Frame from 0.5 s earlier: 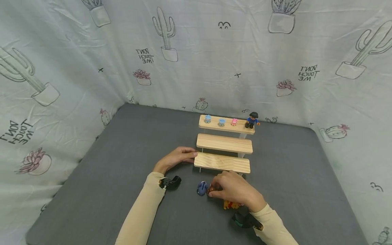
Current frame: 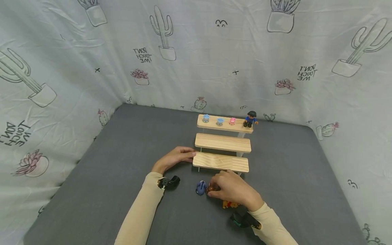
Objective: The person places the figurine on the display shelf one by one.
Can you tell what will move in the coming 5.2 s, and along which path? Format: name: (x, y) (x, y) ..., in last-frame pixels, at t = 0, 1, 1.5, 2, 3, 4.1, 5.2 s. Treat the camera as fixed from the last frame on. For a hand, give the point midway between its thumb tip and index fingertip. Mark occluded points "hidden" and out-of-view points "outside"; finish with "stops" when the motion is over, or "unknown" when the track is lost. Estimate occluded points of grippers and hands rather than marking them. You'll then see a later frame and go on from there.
brown kangaroo figurine: (210, 189) (211, 188) (215, 179) (220, 175) (227, 160) (235, 150) (243, 143)
right hand: (208, 195) (208, 190) (213, 180) (219, 174) (227, 161) (237, 151) (246, 144)

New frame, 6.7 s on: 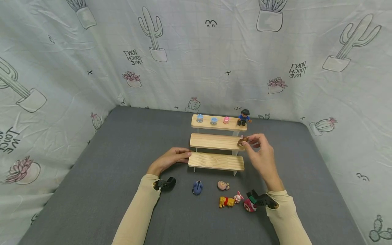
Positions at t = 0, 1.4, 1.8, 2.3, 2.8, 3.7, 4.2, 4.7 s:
right hand: (246, 141) (243, 145) (247, 139) (248, 139) (247, 138) (236, 146) (228, 157) (225, 165)

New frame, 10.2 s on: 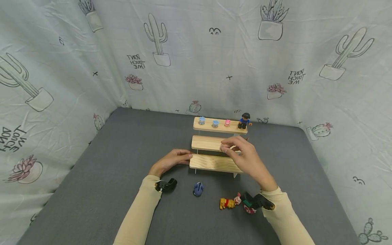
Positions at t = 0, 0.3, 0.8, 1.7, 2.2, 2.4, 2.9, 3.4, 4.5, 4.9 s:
right hand: (221, 148) (220, 143) (218, 140) (218, 142) (216, 142) (217, 142) (217, 142) (215, 142) (199, 166) (196, 176)

